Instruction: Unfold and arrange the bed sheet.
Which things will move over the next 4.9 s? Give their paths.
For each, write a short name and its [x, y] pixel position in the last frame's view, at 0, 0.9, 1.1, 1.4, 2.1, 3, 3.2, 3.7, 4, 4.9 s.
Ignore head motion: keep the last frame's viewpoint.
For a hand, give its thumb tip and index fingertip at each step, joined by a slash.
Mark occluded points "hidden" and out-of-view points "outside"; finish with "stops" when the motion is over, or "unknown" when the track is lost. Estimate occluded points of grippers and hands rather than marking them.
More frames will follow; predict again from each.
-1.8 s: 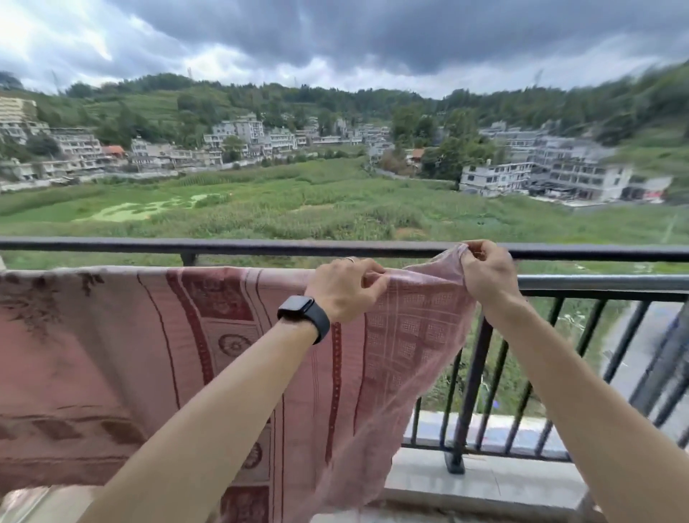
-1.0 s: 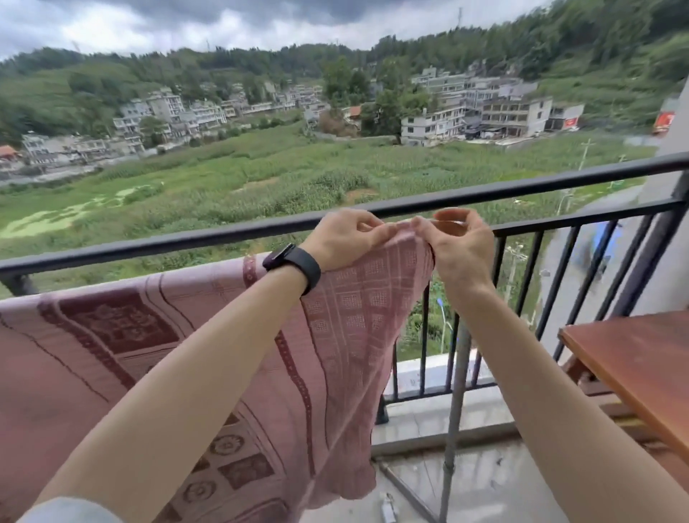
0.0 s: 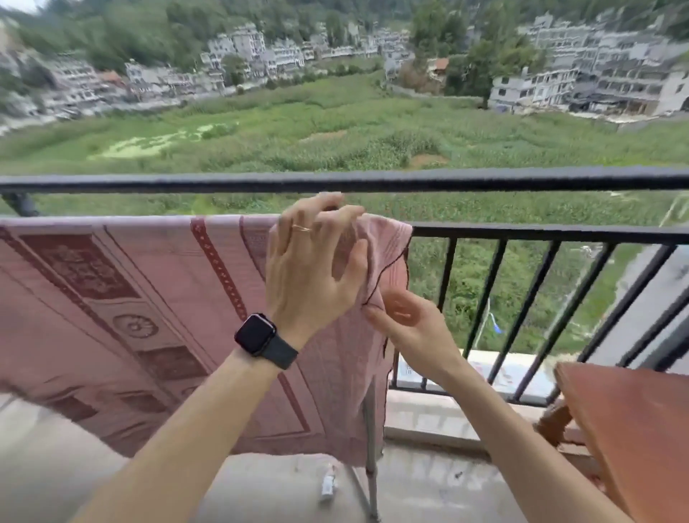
pink patterned bed sheet: [183, 329] [192, 312] [222, 322] [252, 334] [330, 318] [390, 328] [364, 329] [159, 291] stops
left hand: [358, 240]/[351, 210] [331, 418]/[324, 418] [349, 460]/[343, 465] [422, 438]/[418, 450] [400, 264]/[372, 232] [415, 192]/[406, 194] [374, 264]/[363, 237] outside outside outside
right hand: [364, 308]/[364, 308] [388, 365]/[396, 370] [403, 354]/[419, 357] [416, 360]/[433, 364] [422, 306]/[394, 294] [419, 257]/[444, 264] [432, 293]/[450, 277] [266, 516]/[240, 509] outside outside

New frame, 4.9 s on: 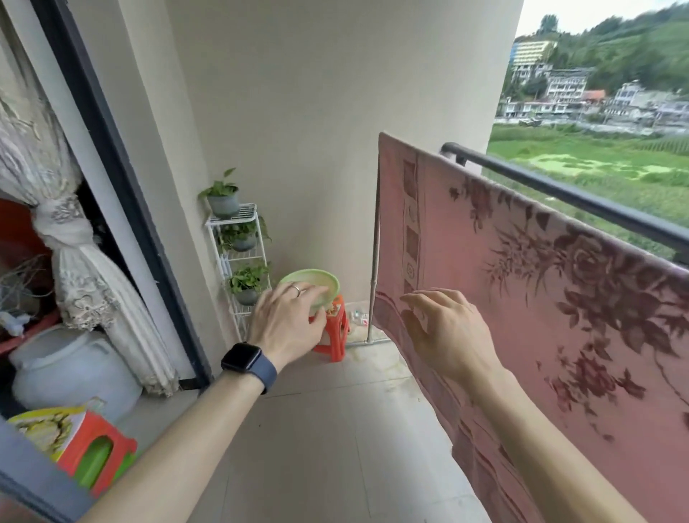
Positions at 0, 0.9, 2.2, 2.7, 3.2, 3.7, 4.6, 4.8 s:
pink patterned bed sheet: [560, 334] [560, 334] [374, 161] [376, 165] [378, 170] [383, 178] [377, 178] [383, 187]
left hand: [321, 308]/[324, 287] [340, 186]/[345, 184] [379, 137]/[385, 134] [375, 140]/[384, 145] [375, 152]/[383, 153] [377, 163]/[378, 162] [391, 135]/[398, 140] [393, 135]/[397, 141]
right hand: [410, 317]/[406, 304] [360, 185]/[361, 181] [377, 128]/[380, 132] [375, 129]/[387, 133] [377, 130]/[387, 135] [376, 131]/[388, 134] [414, 133]/[426, 139] [429, 144]/[441, 160]

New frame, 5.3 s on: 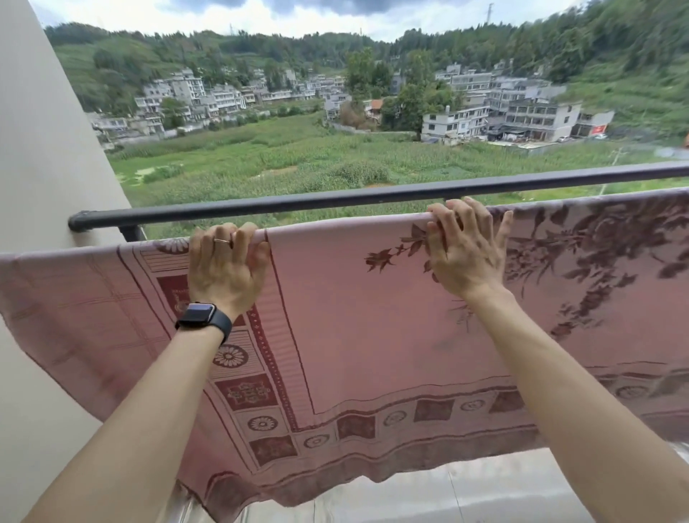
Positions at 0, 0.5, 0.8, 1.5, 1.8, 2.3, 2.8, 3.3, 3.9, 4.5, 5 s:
pink patterned bed sheet: [398, 340] [520, 323] [596, 300] [668, 284] outside outside outside outside outside outside outside
left hand: [256, 245]/[241, 236] [485, 286]/[500, 239] [576, 213]/[549, 200] [687, 189]/[642, 203] outside outside outside outside outside outside outside
right hand: [431, 224]/[433, 213] [544, 300]/[549, 265] [665, 222]/[679, 186] outside outside outside outside outside outside outside outside

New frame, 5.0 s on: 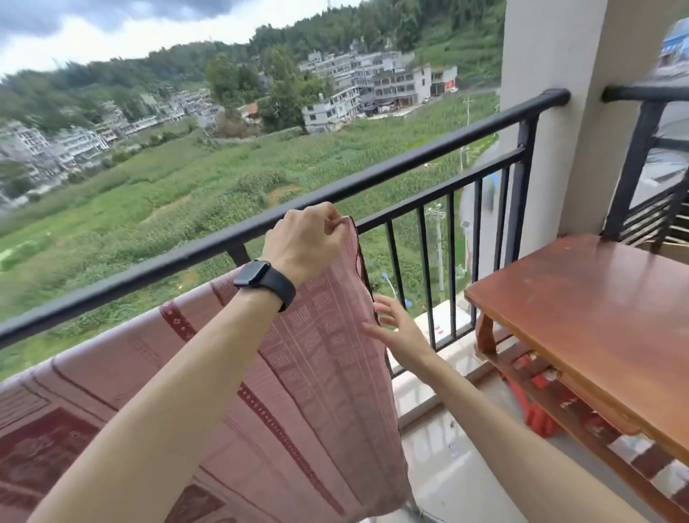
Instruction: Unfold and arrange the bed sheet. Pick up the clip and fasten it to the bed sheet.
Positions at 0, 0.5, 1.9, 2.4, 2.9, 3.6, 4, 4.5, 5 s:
pink patterned bed sheet: [248, 410] [252, 410] hidden hidden [446, 370] [446, 370] [446, 370] [239, 439] [238, 425]
pale gray clip: outside outside outside outside [647, 336] [442, 347] [382, 297] [344, 243] [308, 261]
pale gray clip: outside outside outside outside [640, 335] [436, 346] [390, 273] [323, 215] [325, 208]
left hand: [345, 222]/[339, 225] [361, 217]/[357, 218] outside/[685, 378] outside [584, 334]/[595, 325] [443, 349]/[432, 339] [394, 256]/[387, 255] [346, 214]/[337, 220] [346, 211]/[340, 213]
right hand: [359, 327]/[368, 300] [361, 281]/[361, 280] outside outside [644, 332]/[638, 321] [463, 350]/[451, 332] [418, 292]/[408, 272] [393, 223]/[380, 212] [364, 226]/[354, 222]

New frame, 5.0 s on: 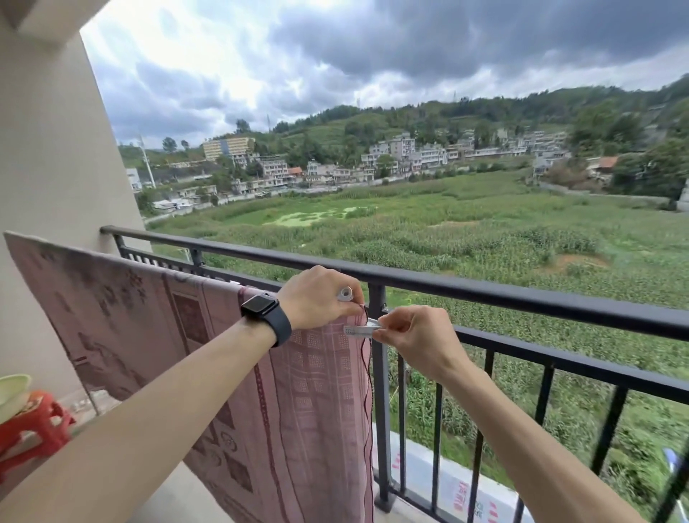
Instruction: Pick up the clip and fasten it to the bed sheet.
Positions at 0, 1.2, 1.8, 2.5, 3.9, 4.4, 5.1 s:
pink patterned bed sheet: [205, 372] [260, 377] [290, 427] [285, 460] [274, 476] [273, 471] [291, 327]
pale gray clip: [364, 328] [361, 348] stops
pale gray clip: [344, 293] outside outside outside outside outside outside
left hand: [364, 308]/[360, 306] outside outside outside outside outside outside
right hand: [374, 332]/[376, 323] outside outside outside outside outside outside

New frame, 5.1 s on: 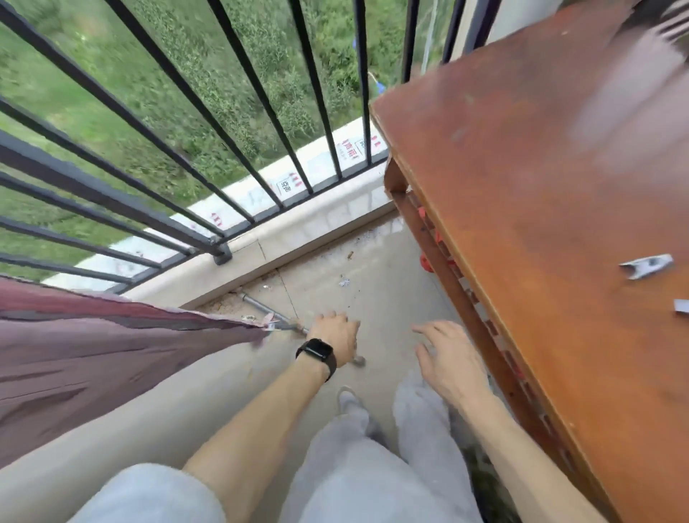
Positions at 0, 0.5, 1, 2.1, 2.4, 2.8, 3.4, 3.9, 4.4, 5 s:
pale gray clip: [646, 266] [646, 266] [670, 262] [95, 508] outside outside hidden hidden hidden hidden
pale gray clip: [681, 306] [681, 306] [666, 312] [183, 438] outside outside hidden hidden hidden hidden
left hand: [351, 340]/[351, 328] [601, 318]/[593, 308] [666, 278]/[676, 254] outside/[67, 513] outside outside unknown
right hand: [420, 345]/[417, 334] [681, 384]/[677, 362] outside [149, 508]/[135, 481] outside outside unknown

